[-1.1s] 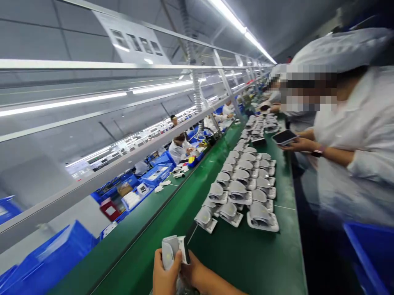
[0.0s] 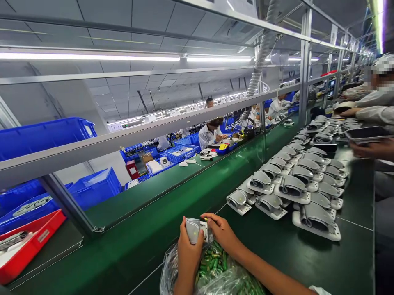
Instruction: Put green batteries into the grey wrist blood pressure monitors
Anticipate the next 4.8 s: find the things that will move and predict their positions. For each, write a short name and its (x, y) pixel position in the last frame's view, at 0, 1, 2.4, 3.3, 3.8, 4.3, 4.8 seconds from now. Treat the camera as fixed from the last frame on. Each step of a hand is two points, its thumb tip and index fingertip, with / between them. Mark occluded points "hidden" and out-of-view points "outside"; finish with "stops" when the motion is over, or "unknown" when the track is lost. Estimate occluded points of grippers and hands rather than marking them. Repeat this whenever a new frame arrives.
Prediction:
right hand: (205, 218)/(203, 219) (206, 229)/(205, 231) (212, 231)/(206, 225) (206, 223)/(205, 223) (224, 228)/(212, 226) (214, 225)/(210, 225) (206, 243)/(207, 246)

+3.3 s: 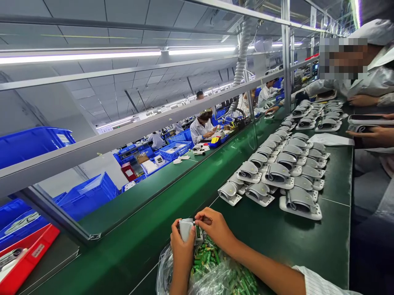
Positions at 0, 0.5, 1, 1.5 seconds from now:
right hand: (197, 220)/(196, 220) (216, 222)/(205, 222) (205, 221)/(201, 222) (199, 239)/(200, 243)

